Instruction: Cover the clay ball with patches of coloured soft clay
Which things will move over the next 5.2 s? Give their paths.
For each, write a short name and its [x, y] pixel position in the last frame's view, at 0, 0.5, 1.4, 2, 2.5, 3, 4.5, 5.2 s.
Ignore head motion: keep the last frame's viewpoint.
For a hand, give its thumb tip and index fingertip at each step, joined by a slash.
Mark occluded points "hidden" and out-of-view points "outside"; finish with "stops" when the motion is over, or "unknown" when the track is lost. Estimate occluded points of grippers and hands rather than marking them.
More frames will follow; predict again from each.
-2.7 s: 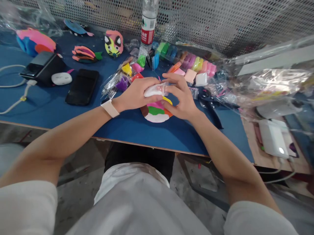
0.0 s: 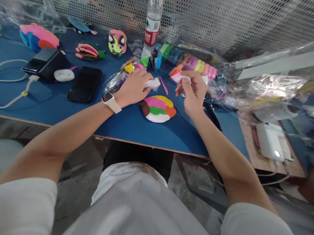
white clay in clear plastic packet: [153, 84] [152, 84] [157, 82] [157, 83] [158, 83] [158, 83] [160, 85] [159, 87]
small piece of white clay: [186, 79] [183, 81] [176, 90] [170, 95] [170, 97] [171, 97] [180, 96] [182, 95]
left hand: [149, 87]/[152, 82] [149, 87]/[150, 82] [161, 87]/[159, 81] [151, 90]/[160, 80] [152, 89]/[161, 80] [156, 88]/[162, 80] [166, 92]/[165, 84] [168, 92]/[161, 90]
right hand: [183, 79]/[180, 77] [179, 83]/[177, 76] [163, 95]/[164, 83] [158, 102]/[157, 84] [158, 102]/[156, 88] [158, 99]/[158, 87] [167, 90]/[165, 86] [169, 88]/[167, 89]

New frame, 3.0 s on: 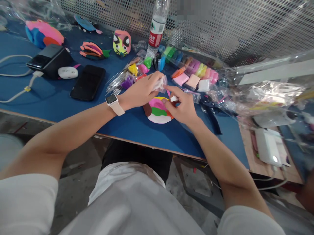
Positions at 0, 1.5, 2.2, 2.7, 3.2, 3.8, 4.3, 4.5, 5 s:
white clay in clear plastic packet: [161, 84] [163, 86] [163, 89] [162, 96] [165, 94] stops
small piece of white clay: [174, 99] [182, 98] [184, 97] [185, 97] [184, 97] [179, 98] [183, 97] stops
left hand: [159, 89]/[165, 82] [168, 94]/[168, 86] [171, 93]/[164, 92] [170, 89]/[165, 91] [170, 91]/[165, 93] [167, 93]/[163, 95] [167, 91]/[163, 93] stops
right hand: [161, 101]/[160, 88] [170, 92]/[168, 88] [172, 90]/[170, 91] [172, 90]/[172, 90] [171, 91]/[171, 92] [168, 93]/[168, 94] [170, 92]/[169, 93] stops

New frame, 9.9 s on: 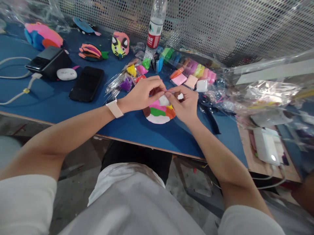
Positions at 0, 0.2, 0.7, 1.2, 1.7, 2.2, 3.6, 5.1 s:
white clay in clear plastic packet: [164, 100] [165, 99] [161, 73] [165, 76] stops
small piece of white clay: [181, 96] [181, 95] [176, 93] [171, 91] [167, 89] [164, 92] [168, 91] [157, 83]
left hand: [168, 94]/[161, 95] [168, 93]/[160, 94] [161, 83]/[160, 78] [164, 102]/[167, 99] [168, 95]/[168, 91] [168, 96]/[167, 95] [167, 92]/[165, 92] [165, 85]/[161, 87]
right hand: [165, 91]/[166, 94] [167, 89]/[169, 92] [176, 87]/[178, 81] [159, 98]/[165, 76] [166, 90]/[166, 88] [165, 92]/[166, 92] [168, 93]/[169, 91] [190, 77]/[187, 81]

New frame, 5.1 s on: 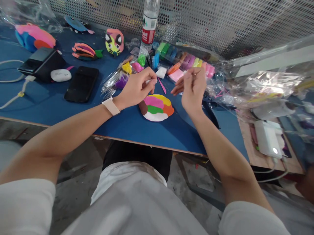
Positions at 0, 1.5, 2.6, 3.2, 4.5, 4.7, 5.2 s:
tiny bit of white clay: [193, 74] hidden [174, 86] [173, 95] hidden hidden hidden
left hand: [160, 81]/[157, 84] [158, 78]/[159, 79] [162, 88]/[155, 89] [160, 86]/[158, 87] [165, 100]/[162, 98] [164, 101]/[164, 98] [163, 102]/[163, 98]
right hand: [186, 72]/[184, 76] [180, 76]/[172, 77] [169, 86]/[167, 85] [167, 95]/[171, 96] [158, 98]/[157, 96] [157, 100]/[159, 98] [158, 101]/[159, 99]

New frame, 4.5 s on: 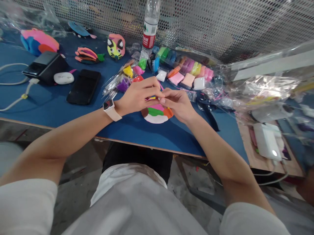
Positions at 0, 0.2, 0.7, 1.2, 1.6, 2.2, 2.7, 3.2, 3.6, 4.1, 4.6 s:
left hand: [166, 103]/[163, 100] [164, 103]/[164, 101] [164, 105]/[163, 100] [163, 105]/[163, 102] [162, 105]/[161, 104] [162, 106]/[161, 104] [163, 108]/[160, 105] [163, 110]/[165, 107] [161, 110]/[166, 102] [161, 106]/[166, 98] [162, 102]/[169, 94]
right hand: [158, 100]/[158, 99] [158, 102]/[160, 100] [159, 104]/[159, 102] [157, 105]/[159, 102] [156, 107]/[158, 104] [156, 108]/[158, 105] [155, 109]/[158, 106] [157, 110]/[160, 107] [159, 104]/[160, 104] [160, 99]/[159, 103] [162, 95]/[162, 101]

